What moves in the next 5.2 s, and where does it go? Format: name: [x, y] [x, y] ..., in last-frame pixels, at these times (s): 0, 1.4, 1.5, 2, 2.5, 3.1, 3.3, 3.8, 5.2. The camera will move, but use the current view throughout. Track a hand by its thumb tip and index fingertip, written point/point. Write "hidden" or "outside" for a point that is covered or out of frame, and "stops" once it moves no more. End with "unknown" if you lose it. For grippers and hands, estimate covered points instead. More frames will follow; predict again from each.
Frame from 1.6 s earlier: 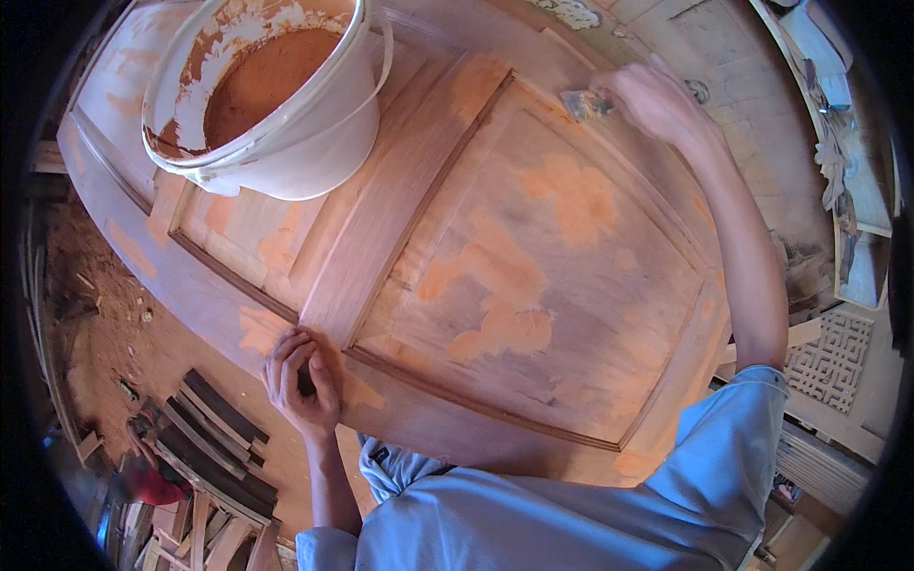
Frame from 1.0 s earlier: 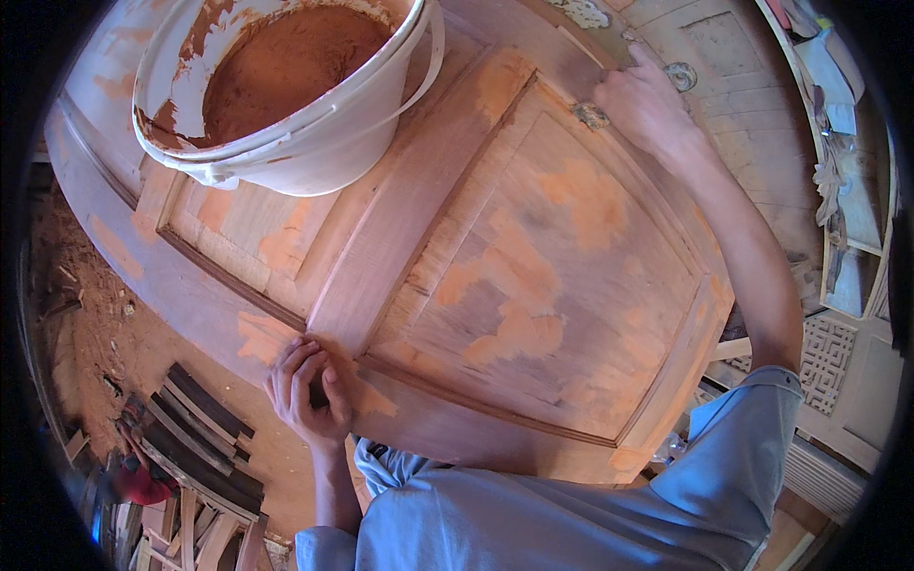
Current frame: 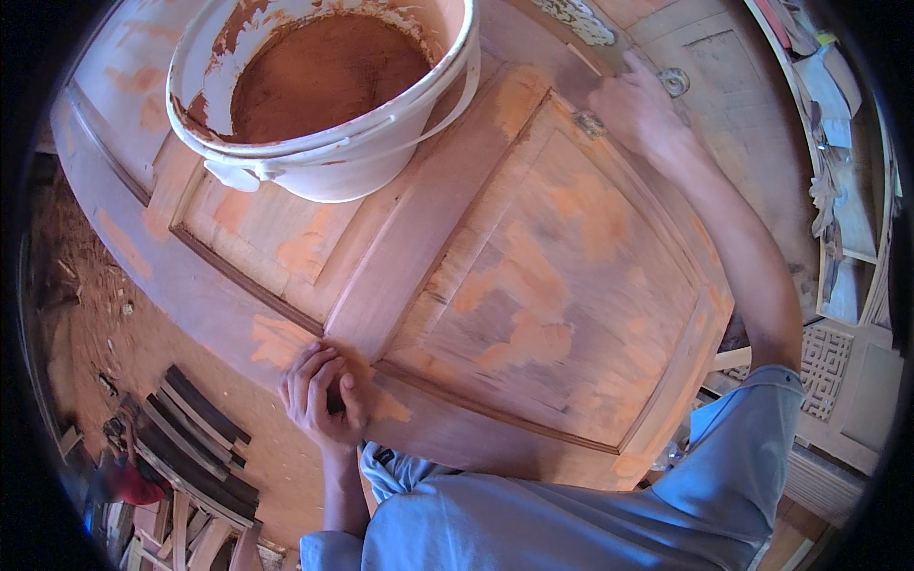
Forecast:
metal putty knife: [594, 124] [589, 129] [600, 131] [589, 132] [578, 135] [588, 131] [601, 136] [622, 130] [588, 183]
left hand: [347, 368]/[339, 362] [346, 370]/[339, 360] [346, 368]/[339, 360] [342, 365]/[336, 356] [342, 365]/[336, 356] [340, 368]/[334, 359] [340, 369]/[333, 359] [340, 368]/[334, 359] [552, 244]/[554, 198]
right hand: [613, 105]/[615, 117] [607, 112]/[604, 122] [611, 115]/[608, 124] [601, 117]/[603, 132] [587, 120]/[579, 122] [591, 120]/[601, 116] [605, 122]/[623, 123] [623, 113]/[654, 126] [599, 196]/[595, 175]

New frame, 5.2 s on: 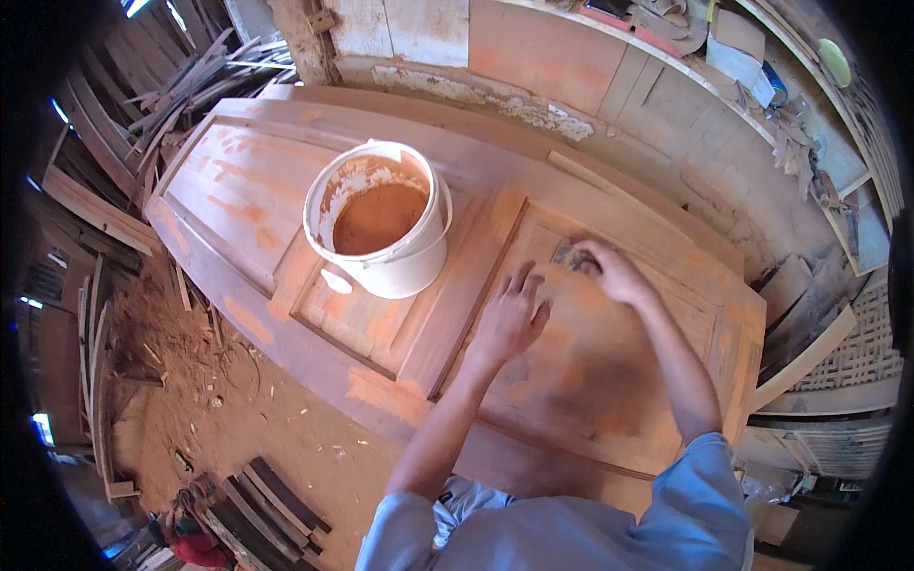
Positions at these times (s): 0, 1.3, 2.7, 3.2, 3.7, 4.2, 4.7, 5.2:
metal putty knife: [576, 257] [504, 278] [511, 497] [470, 480] [535, 516] [496, 488] [445, 378] [400, 218]
left hand: [546, 305]/[541, 273] [391, 411]/[393, 399] [473, 455]/[480, 445] [460, 456]/[466, 446] [460, 453]/[468, 443] [295, 333]/[305, 327] [286, 306]/[288, 302] [291, 321]/[292, 319]
right hand: [586, 264]/[580, 249] [508, 324]/[515, 287] [493, 502]/[522, 499] [464, 478]/[489, 474] [545, 520]/[542, 516] [495, 481]/[512, 485] [442, 387]/[445, 372] [417, 250]/[405, 209]

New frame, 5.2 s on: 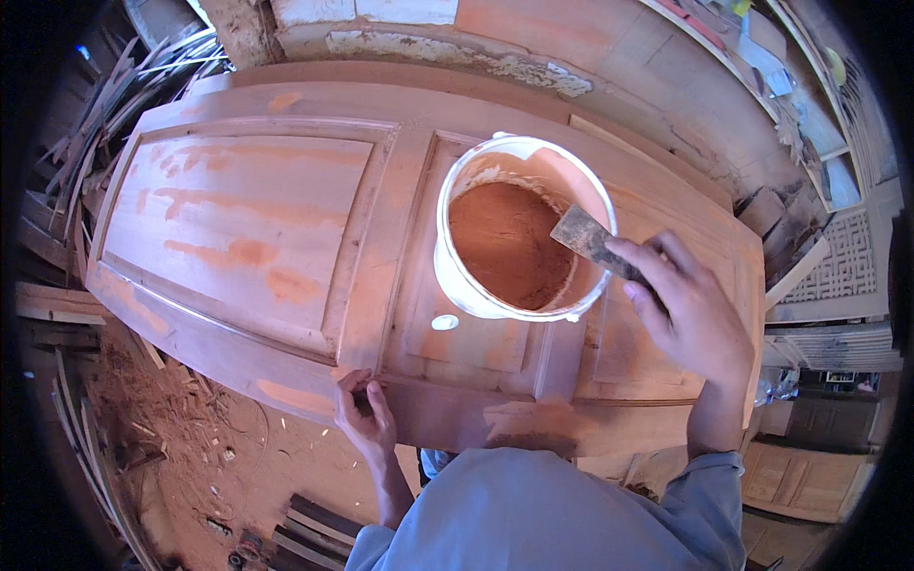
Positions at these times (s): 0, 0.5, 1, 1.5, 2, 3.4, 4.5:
metal putty knife: [600, 247] [580, 234] [561, 222] [518, 192] [507, 188] [539, 190] [689, 222]
left hand: [370, 380]/[365, 374] [368, 381]/[364, 376] [371, 381]/[369, 376] [369, 382]/[367, 377] [366, 382]/[366, 378] [370, 380]/[372, 376] [360, 395]/[353, 393]
right hand: [634, 284]/[615, 239] [535, 176]/[539, 183] [602, 229]/[601, 235] [555, 184]/[556, 190] [525, 179]/[530, 180] [567, 181]/[571, 185] [701, 228]/[702, 226]

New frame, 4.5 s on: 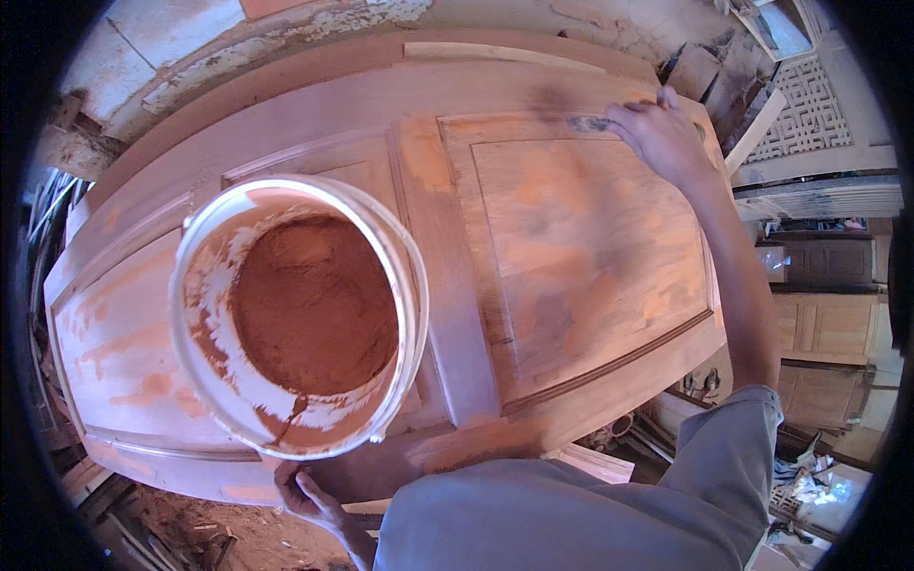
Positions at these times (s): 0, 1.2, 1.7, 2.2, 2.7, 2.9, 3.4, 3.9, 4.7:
metal putty knife: [601, 124] [553, 107] [561, 94] [567, 105] [585, 89] [599, 109] [553, 140] stops
left hand: [297, 471]/[296, 464] [301, 488]/[277, 482] [302, 488]/[276, 480] [304, 492]/[279, 484] [306, 487]/[282, 476] [307, 482]/[293, 466] [306, 474]/[300, 461] stops
right hand: [621, 127]/[622, 124] [557, 103]/[563, 82] [574, 79]/[580, 78] [573, 107]/[578, 87] [587, 91]/[599, 72] [606, 115]/[617, 94] [562, 163]/[562, 138] [553, 161]/[552, 135] [555, 161]/[553, 137]

